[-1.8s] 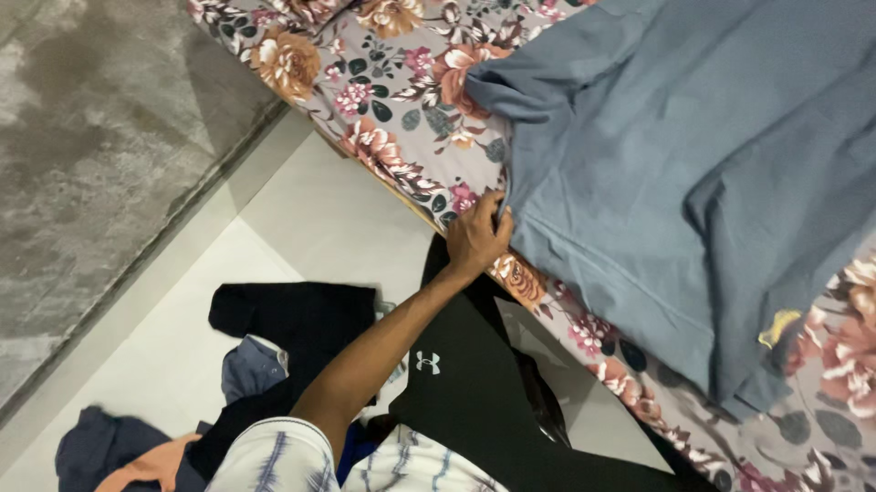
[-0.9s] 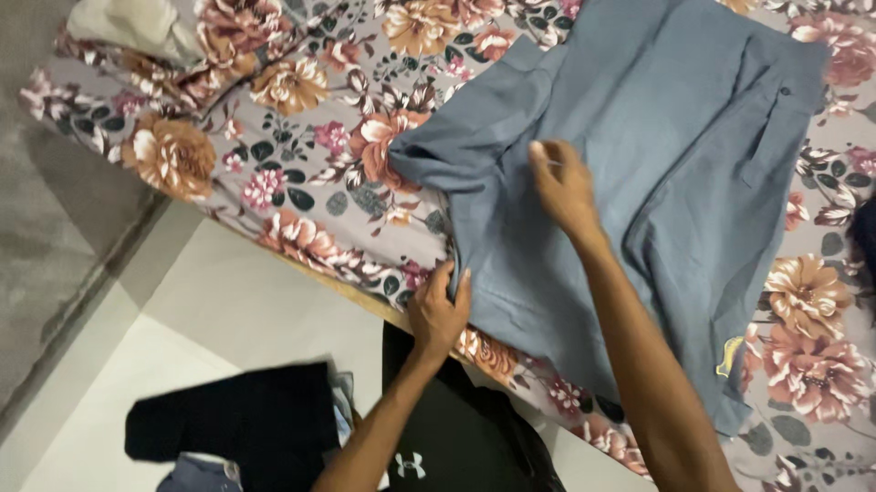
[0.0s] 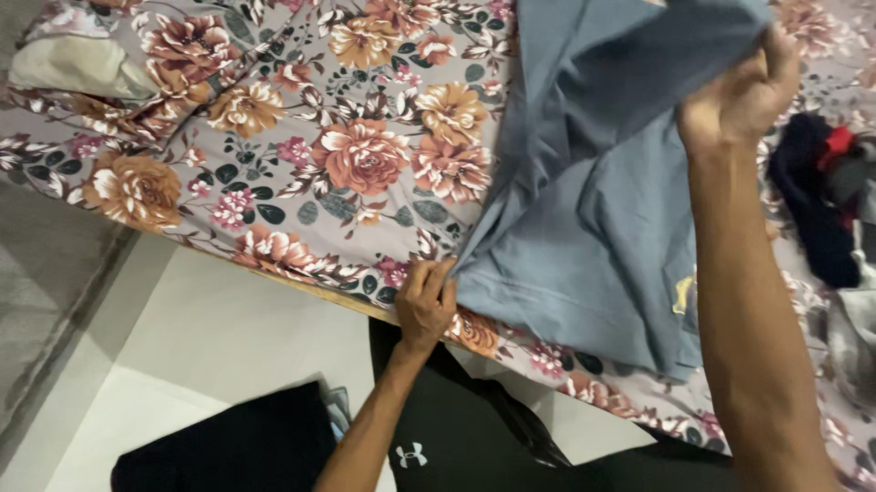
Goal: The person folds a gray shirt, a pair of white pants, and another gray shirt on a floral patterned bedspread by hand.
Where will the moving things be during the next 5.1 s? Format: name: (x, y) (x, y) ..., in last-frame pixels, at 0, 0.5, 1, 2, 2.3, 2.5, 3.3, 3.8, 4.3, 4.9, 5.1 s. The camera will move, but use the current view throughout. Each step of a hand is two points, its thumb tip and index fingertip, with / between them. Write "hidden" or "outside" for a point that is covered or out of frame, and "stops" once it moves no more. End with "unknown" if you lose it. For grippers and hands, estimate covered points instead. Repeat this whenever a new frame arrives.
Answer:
blue-gray long-sleeved security shirt: (602, 178) (595, 190) (596, 188) (618, 187) (613, 186) (612, 190) (609, 195) (609, 193) (603, 189) (582, 178) (574, 187)
left hand: (448, 275)/(451, 258) (463, 293)/(469, 283) (468, 299)/(472, 286) (452, 288)/(454, 278) (449, 280)/(449, 272) (450, 279)/(450, 271) (447, 287)/(452, 274) (440, 298)/(454, 281) (442, 299)/(454, 284) (443, 305)/(453, 290) (441, 315)/(450, 307)
right hand: (775, 32)/(748, 13) (729, 176)/(730, 174) (662, 196)/(649, 166) (725, 251)/(740, 211) (719, 246)/(716, 219) (804, 248)/(806, 234) (789, 391)/(799, 361) (824, 409)/(831, 375) (794, 337)/(803, 301) (543, 40)/(551, 45) (531, 21)/(540, 16)

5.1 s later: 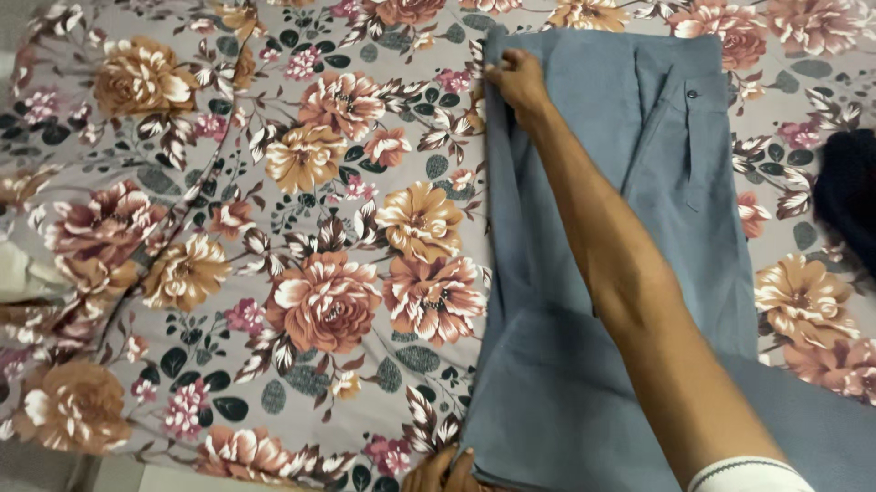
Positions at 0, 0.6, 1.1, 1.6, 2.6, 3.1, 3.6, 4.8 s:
blue-gray long-sleeved security shirt: (582, 267) (605, 259) (610, 260) (633, 267) (650, 301) (634, 292) (614, 289) (605, 278)
left hand: (456, 458)/(465, 447) (455, 463)/(462, 451) (456, 459)/(462, 437) (458, 434)/(465, 412) (473, 453)/(493, 424) (485, 456)/(503, 434) (437, 450)/(440, 428) (462, 461)/(472, 432)
right hand: (487, 68)/(497, 56) (544, 35)/(549, 26) (560, 74)/(581, 50) (803, 356)/(823, 307) outside outside outside (528, 229)/(537, 220)

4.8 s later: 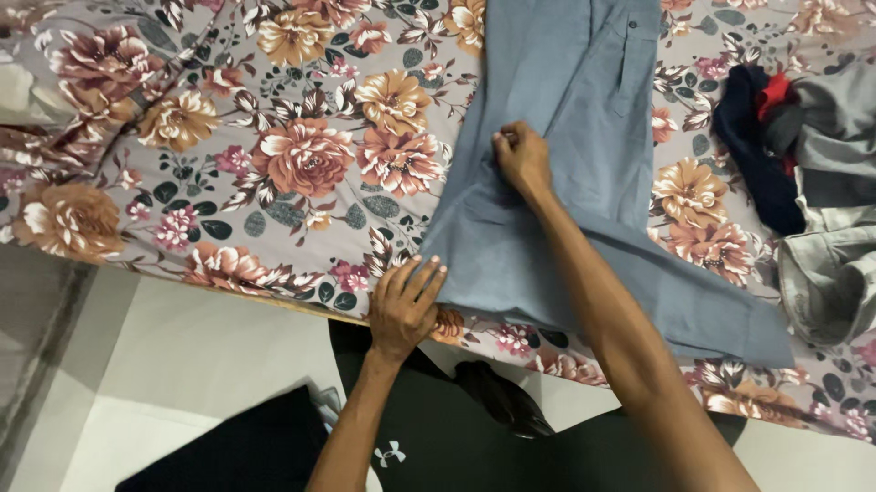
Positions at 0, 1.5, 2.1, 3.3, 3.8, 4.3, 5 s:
left hand: (430, 296)/(441, 267) (443, 285)/(455, 260) (456, 292)/(463, 275) (421, 257)/(418, 260) (453, 271)/(444, 277) (448, 283)/(440, 287) (445, 288)/(438, 289)
right hand: (502, 135)/(509, 130) (805, 335)/(804, 316) outside (784, 45)/(778, 45) (727, 18)/(722, 22) outside outside

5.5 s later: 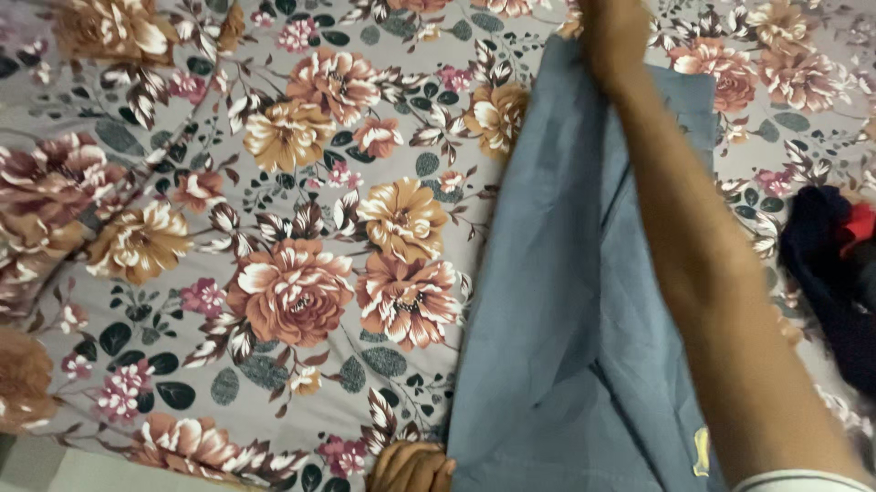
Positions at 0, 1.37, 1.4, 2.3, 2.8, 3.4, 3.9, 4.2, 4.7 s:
blue-gray long-sleeved security shirt: (589, 280) (609, 316) (617, 315) (636, 369) (624, 422) (591, 371) (618, 371) (593, 340) (571, 310)
left hand: (450, 453)/(440, 459) (463, 403)/(448, 387) (461, 396)/(446, 381) (445, 488)/(435, 457) outside outside (479, 438)/(441, 391) (493, 313)/(446, 275) (506, 162)/(500, 168)
right hand: (588, 0)/(595, 5) (755, 460)/(745, 451) (772, 457)/(763, 454) outside outside outside (747, 490)/(778, 461) (678, 334)/(742, 307) (596, 204)/(621, 178)

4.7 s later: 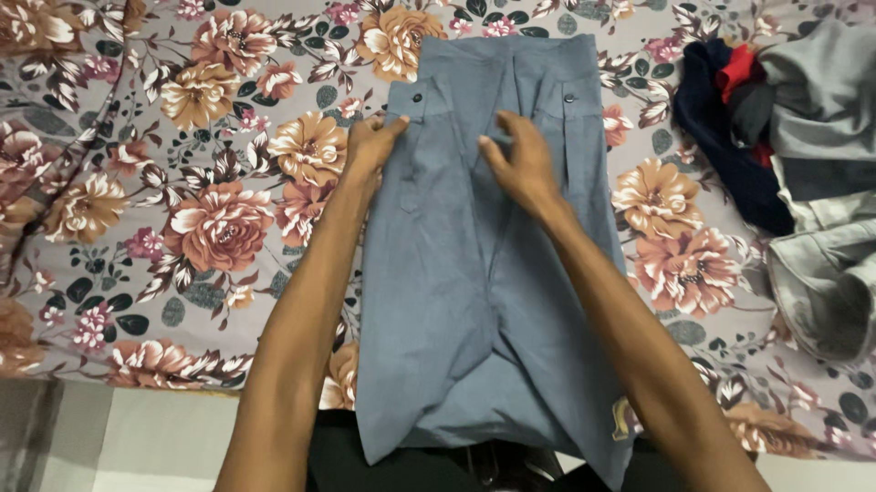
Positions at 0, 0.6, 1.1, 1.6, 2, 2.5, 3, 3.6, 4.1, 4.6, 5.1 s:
blue-gray long-sleeved security shirt: (490, 246) (488, 244) (487, 251) (494, 297) (488, 312) (489, 311) (489, 301) (490, 305) (486, 310) stops
left hand: (406, 119)/(406, 127) (415, 91)/(407, 84) (435, 82)/(426, 78) (380, 229)/(393, 218) (379, 276)/(392, 272) (369, 241)/(359, 229) (401, 241)/(373, 232) (408, 236)/(385, 239) (400, 260)/(395, 260) (397, 260)/(396, 262) (376, 285)/(360, 274)
right hand: (484, 141)/(503, 113) (494, 97)/(508, 79) (551, 91)/(565, 74) (594, 249)/(600, 210) (622, 301)/(594, 274) (616, 264)/(624, 241) (583, 270)/(618, 251) (592, 266)/(613, 251) (596, 276)/(604, 265) (608, 271)/(605, 272) (612, 324)/(626, 307)

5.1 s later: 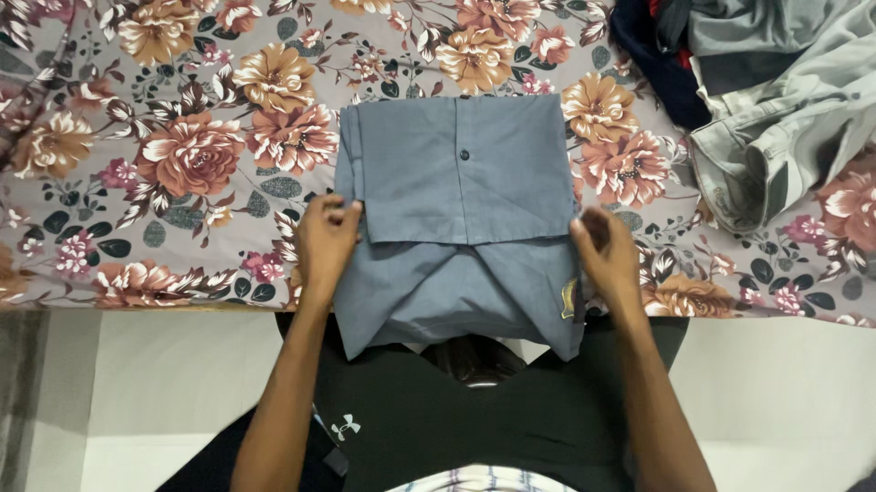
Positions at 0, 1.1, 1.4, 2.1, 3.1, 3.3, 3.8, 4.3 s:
blue-gray long-sleeved security shirt: (460, 225) (459, 246) (469, 256) (481, 301) (471, 214) (474, 212) (473, 206) (471, 199)
left hand: (357, 205)/(341, 200) (363, 348)/(360, 336) (347, 361)/(347, 343) (337, 413)/(307, 349) (366, 186)/(330, 151) (390, 181)/(366, 151) (382, 146)/(372, 140) (374, 133)/(363, 123)
right hand: (574, 224)/(586, 211) (572, 352)/(563, 343) (608, 358)/(596, 357) (694, 396)/(688, 376) (581, 185)/(596, 155) (566, 182)/(563, 153) (591, 131)/(590, 126) (572, 126)/(575, 109)

